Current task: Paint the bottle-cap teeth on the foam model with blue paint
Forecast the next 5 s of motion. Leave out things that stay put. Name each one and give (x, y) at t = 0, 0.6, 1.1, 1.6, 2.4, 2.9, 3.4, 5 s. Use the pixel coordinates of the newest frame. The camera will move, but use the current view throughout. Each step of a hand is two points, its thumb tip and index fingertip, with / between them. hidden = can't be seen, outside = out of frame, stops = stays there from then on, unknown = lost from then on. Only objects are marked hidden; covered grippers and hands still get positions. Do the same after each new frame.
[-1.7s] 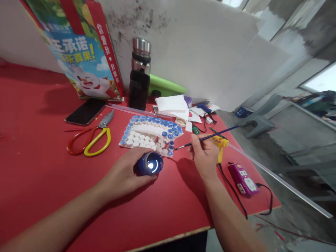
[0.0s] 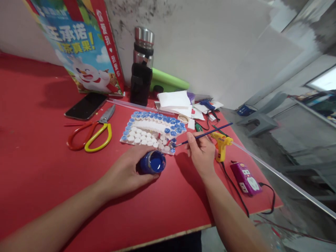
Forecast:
thin blue paintbrush: (203, 135) (201, 135) (203, 136) (203, 137) (202, 138) (201, 140) (201, 140) (214, 135)
right hand: (188, 134)/(188, 143) (188, 133)/(189, 143) (187, 136)/(188, 145) (186, 137)/(187, 146) (184, 139)/(184, 146) (183, 140)/(183, 146) (182, 140)/(182, 146) (195, 137)/(192, 138)

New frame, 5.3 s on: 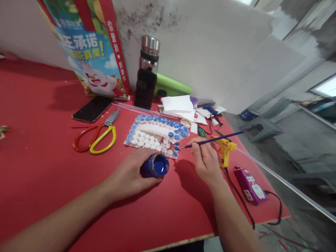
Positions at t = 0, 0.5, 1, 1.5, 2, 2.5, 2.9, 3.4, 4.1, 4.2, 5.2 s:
thin blue paintbrush: (211, 141) (202, 142) (200, 142) (201, 142) (204, 141) (202, 142) (202, 142) (204, 141) (206, 139) (204, 140) (203, 139)
right hand: (195, 144)/(189, 147) (187, 147)/(183, 149) (186, 147)/(182, 150) (186, 148)/(182, 150) (189, 146)/(184, 148) (187, 147)/(182, 149) (186, 147)/(182, 149) (188, 146)/(184, 148) (191, 144)/(187, 147) stops

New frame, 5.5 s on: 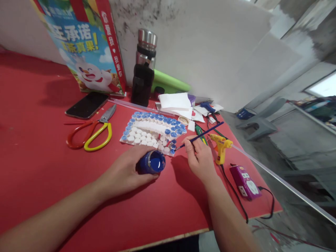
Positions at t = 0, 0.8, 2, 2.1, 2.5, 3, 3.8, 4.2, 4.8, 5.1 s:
thin blue paintbrush: (199, 137) (199, 137) (198, 138) (199, 138) (197, 138) (199, 138) (197, 138) (207, 133) (202, 134) (203, 133)
right hand: (187, 141)/(183, 145) (186, 142)/(182, 146) (184, 144)/(181, 147) (184, 144)/(181, 147) (183, 145)/(179, 147) (185, 143)/(182, 146) (183, 145)/(179, 147) (196, 136)/(192, 140) (191, 136)/(188, 142) (192, 136)/(189, 142)

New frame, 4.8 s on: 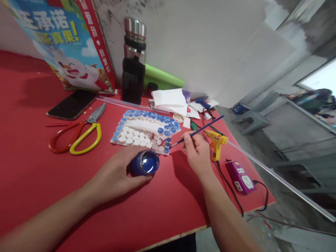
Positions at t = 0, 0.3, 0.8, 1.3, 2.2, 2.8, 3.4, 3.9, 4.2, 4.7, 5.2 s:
thin blue paintbrush: (196, 132) (198, 131) (195, 133) (200, 133) (194, 140) (197, 136) (193, 137) stops
right hand: (185, 134)/(182, 141) (186, 135)/(183, 141) (185, 135)/(183, 142) (195, 129)/(192, 138) (179, 142)/(173, 145) (182, 141)/(176, 144) (179, 141)/(174, 145) (177, 142)/(173, 146) stops

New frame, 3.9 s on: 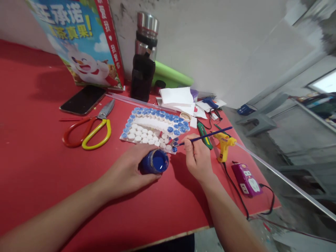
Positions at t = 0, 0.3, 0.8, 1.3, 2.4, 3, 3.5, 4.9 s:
thin blue paintbrush: (203, 137) (202, 137) (202, 138) (203, 138) (204, 136) (210, 135) (209, 135) (208, 148)
right hand: (187, 141)/(182, 145) (185, 142)/(181, 145) (185, 144)/(182, 146) (187, 143)/(182, 145) (189, 140)/(183, 143) (205, 131)/(198, 139) (208, 127)/(203, 136) (184, 153)/(179, 154)

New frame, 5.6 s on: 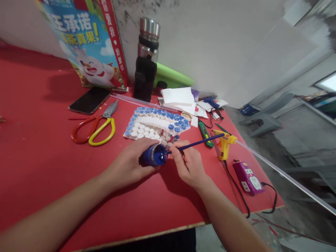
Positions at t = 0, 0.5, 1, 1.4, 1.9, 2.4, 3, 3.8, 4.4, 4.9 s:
thin blue paintbrush: (195, 143) (200, 144) (205, 142) (210, 141) (207, 135) (204, 135) (203, 134) stops
right hand: (173, 150)/(170, 152) (178, 149)/(174, 151) (184, 147)/(180, 150) (189, 145)/(185, 148) (188, 139)/(185, 141) (186, 139)/(183, 142) (186, 138)/(183, 142) (188, 137)/(185, 141) stops

